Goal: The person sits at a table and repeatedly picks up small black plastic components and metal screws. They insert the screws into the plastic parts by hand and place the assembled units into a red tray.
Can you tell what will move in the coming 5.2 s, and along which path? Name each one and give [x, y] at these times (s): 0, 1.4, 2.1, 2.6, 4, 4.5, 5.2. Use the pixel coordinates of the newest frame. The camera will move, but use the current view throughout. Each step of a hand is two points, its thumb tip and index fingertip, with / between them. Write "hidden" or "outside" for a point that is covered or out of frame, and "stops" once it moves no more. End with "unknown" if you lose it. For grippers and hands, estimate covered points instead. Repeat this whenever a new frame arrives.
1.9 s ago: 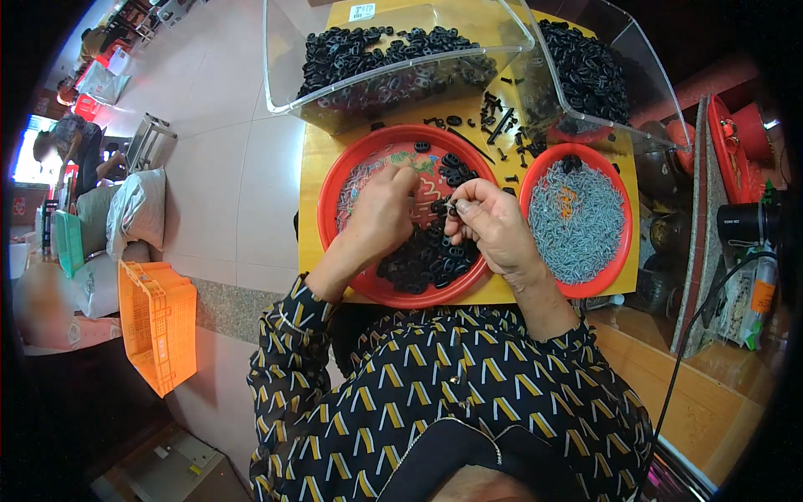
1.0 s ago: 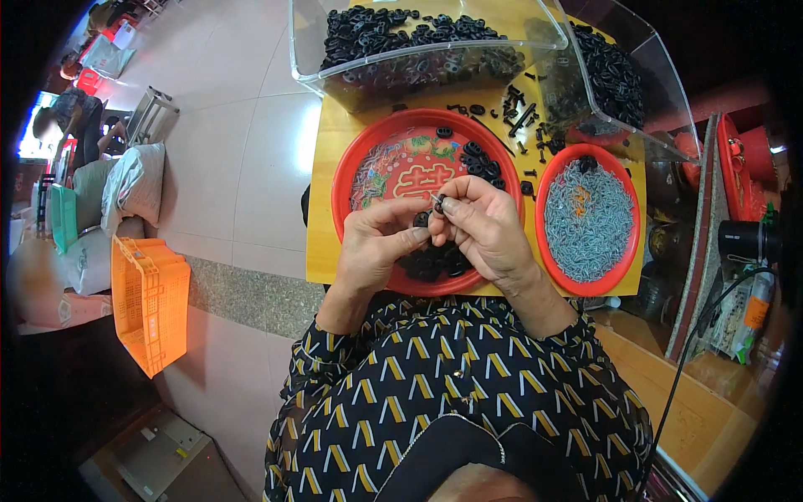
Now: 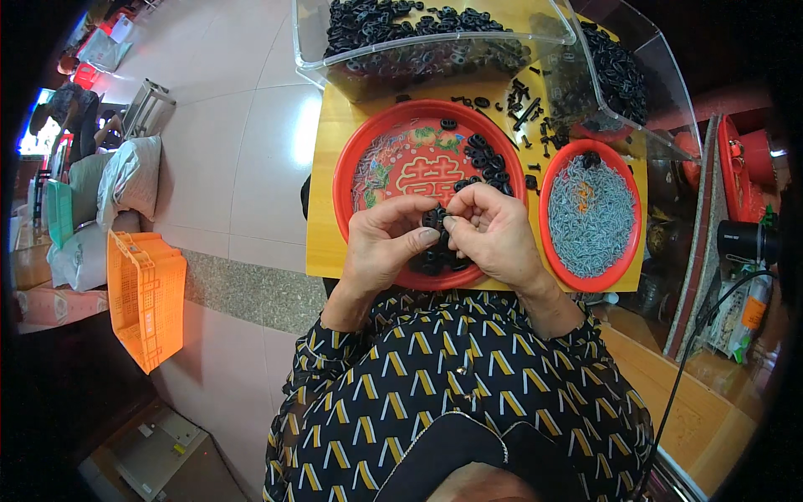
left hand: [434, 234]/[434, 202] [434, 222]/[440, 201] [425, 222]/[426, 192] [409, 220]/[406, 190] [409, 155]/[413, 141] [403, 175]/[401, 173] [422, 204]/[425, 203]
right hand: [449, 220]/[450, 214] [445, 213]/[446, 212] [450, 207]/[440, 206] [606, 92]/[587, 93] [477, 194]/[467, 187] [462, 181]/[459, 173] [441, 191]/[439, 182]

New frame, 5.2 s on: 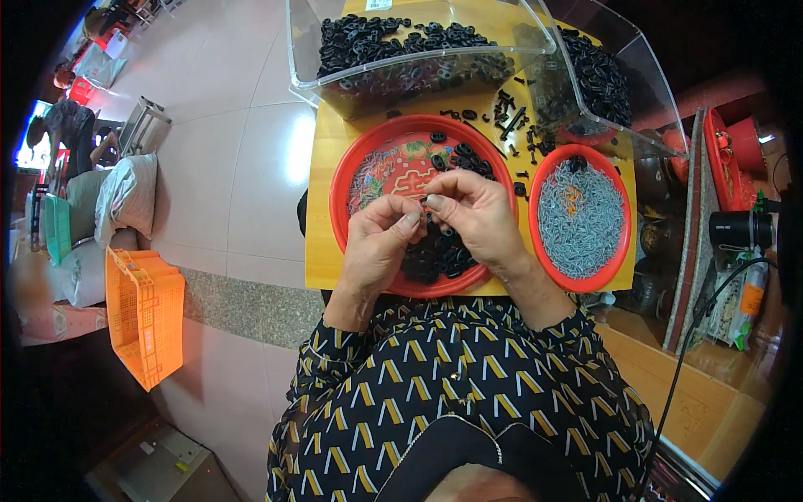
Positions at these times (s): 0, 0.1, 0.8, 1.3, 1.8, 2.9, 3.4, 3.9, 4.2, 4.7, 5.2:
small black plastic insert: [425, 201] [424, 205] [429, 219] [427, 219] [429, 220] [457, 204] [469, 203] [444, 207] [448, 206] [445, 214] [442, 219]
black oval plastic ring: [438, 162] [438, 162] [438, 162] [438, 162] [438, 162] [438, 162] [436, 183] [433, 207] [425, 214] [426, 220] [431, 224]
left hand: [415, 215]/[418, 214] [416, 214]/[419, 213] [407, 215]/[403, 197] [411, 220]/[406, 197] [420, 223]/[417, 209] [431, 200]/[432, 191] [430, 171]/[436, 158] [431, 215]/[433, 192] [426, 227]/[427, 201] [427, 234]/[426, 206] [435, 237]/[435, 208]
right hand: [432, 202]/[429, 193] [428, 209]/[427, 202] [435, 221]/[430, 210] [432, 223]/[433, 214] [434, 226]/[435, 221] [460, 206]/[459, 199] [474, 202]/[471, 195] [453, 210]/[446, 200] [453, 210]/[450, 203] [448, 220]/[448, 211] [445, 224]/[444, 217]

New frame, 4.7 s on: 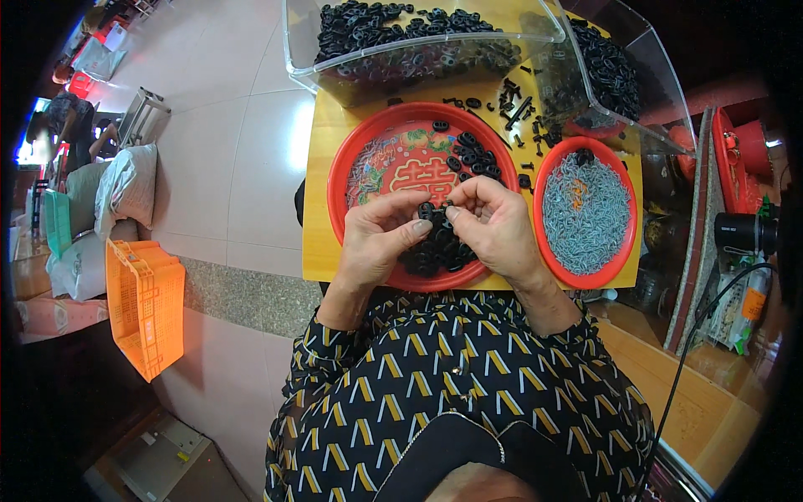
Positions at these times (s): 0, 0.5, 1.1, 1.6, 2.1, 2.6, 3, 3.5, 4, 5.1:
small black plastic insert: [447, 206] [443, 211] [440, 223] [435, 221] [431, 217] hidden hidden hidden hidden hidden
left hand: [428, 227]/[427, 197] [436, 229]/[436, 200] [431, 233]/[436, 207] [432, 229]/[436, 204] [428, 231]/[428, 198] [390, 197]/[387, 178] [386, 164]/[383, 157] [393, 166]/[391, 155] [392, 172]/[395, 159] [400, 180]/[400, 173]
right hand: [450, 212]/[450, 203] [447, 216]/[446, 209] [448, 222]/[443, 210] [441, 219]/[441, 213] [451, 209]/[444, 210] [598, 95]/[585, 82] [504, 152]/[500, 150] [463, 157]/[460, 148] [468, 163]/[467, 154] [441, 154]/[439, 147]

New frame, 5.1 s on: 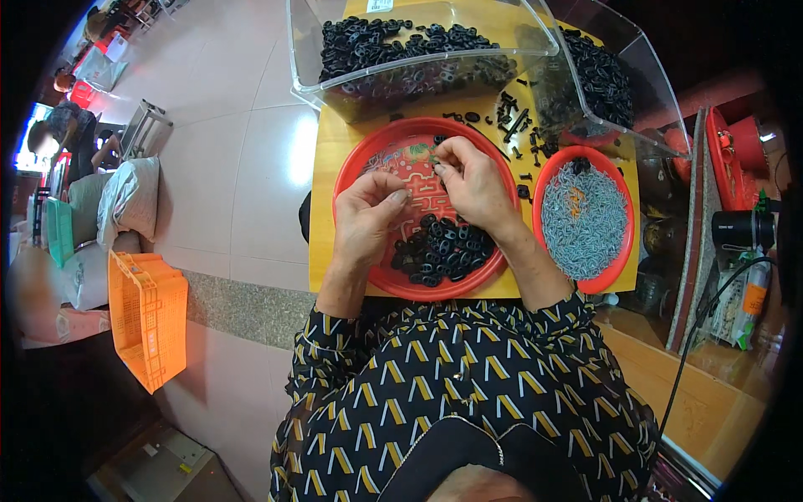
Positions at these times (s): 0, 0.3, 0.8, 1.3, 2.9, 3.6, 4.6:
small black plastic insert: [437, 163] [435, 172] [422, 205] [423, 217] [434, 224] [454, 216] [459, 208]
left hand: [403, 194]/[402, 187] [399, 194]/[396, 178] [412, 210]/[409, 195] [417, 220]/[419, 205] [424, 230]/[422, 209] [438, 215]/[437, 192] [421, 223]/[419, 208]
right hand: [441, 167]/[440, 161] [445, 168]/[438, 158] [425, 207]/[420, 208] [426, 215]/[425, 218] [439, 230]/[437, 225] [460, 215]/[460, 210] [466, 205]/[463, 199]

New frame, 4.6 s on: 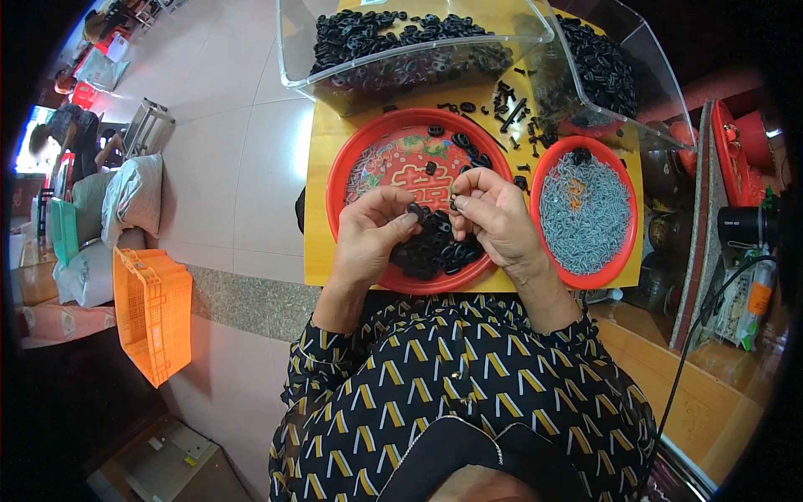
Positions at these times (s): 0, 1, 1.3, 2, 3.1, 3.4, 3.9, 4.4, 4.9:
small black plastic insert: [453, 200] [432, 214] [431, 208] [428, 221] [429, 226] [425, 229] [430, 238] [424, 223] [424, 232]
black oval plastic ring: [414, 211] [410, 215] [418, 216] [408, 225] [421, 228] [417, 229] [424, 238] [419, 223] [420, 232]
left hand: [415, 215]/[412, 200] [409, 223]/[410, 198] [414, 225]/[411, 207] [408, 235]/[407, 208] [423, 240]/[421, 214] [420, 239]/[419, 213] [424, 245]/[427, 222] [420, 235]/[417, 206] [422, 242]/[422, 213]
right hand: [460, 197]/[457, 191] [442, 214]/[437, 204] [441, 209]/[435, 200] [440, 223]/[436, 212] [433, 228]/[436, 221] [433, 230]/[432, 220] [435, 236]/[430, 226] [434, 219]/[428, 215] [429, 234]/[430, 235]

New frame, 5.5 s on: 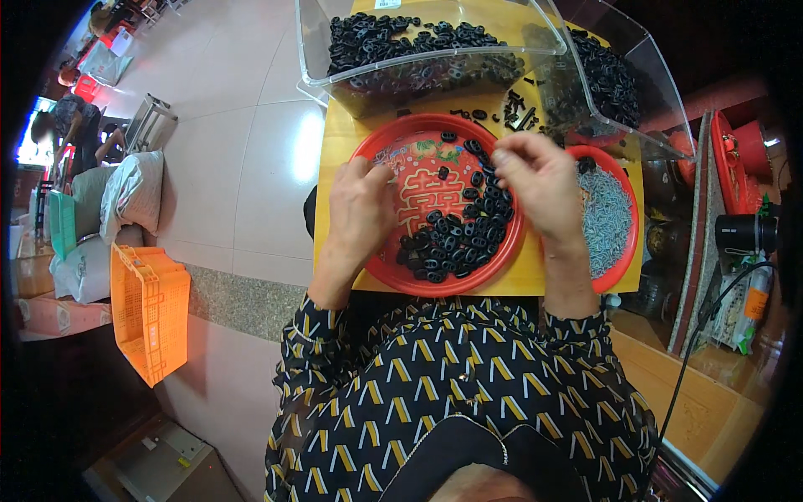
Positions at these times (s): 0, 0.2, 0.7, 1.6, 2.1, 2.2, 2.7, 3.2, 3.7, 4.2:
small black plastic insert: [443, 172] [443, 172] [441, 188] [437, 220] [435, 220] [436, 220] [445, 213] [483, 206] [470, 211] [449, 211]
left hand: [391, 185]/[389, 174] [400, 176]/[393, 172] [403, 187]/[402, 176] [415, 218]/[412, 207] [419, 222]/[413, 209] [421, 224]/[414, 211] [434, 220]/[431, 204] [421, 218]/[428, 205] [427, 217]/[433, 201] [431, 229]/[435, 208]
right hand: [502, 152]/[500, 150] [466, 172]/[466, 160] [452, 179]/[446, 170] [443, 227]/[439, 216] [440, 229]/[441, 219] [440, 229]/[441, 221] [451, 218]/[448, 213] [485, 209]/[482, 201] [472, 213]/[469, 206] [458, 212]/[451, 207]

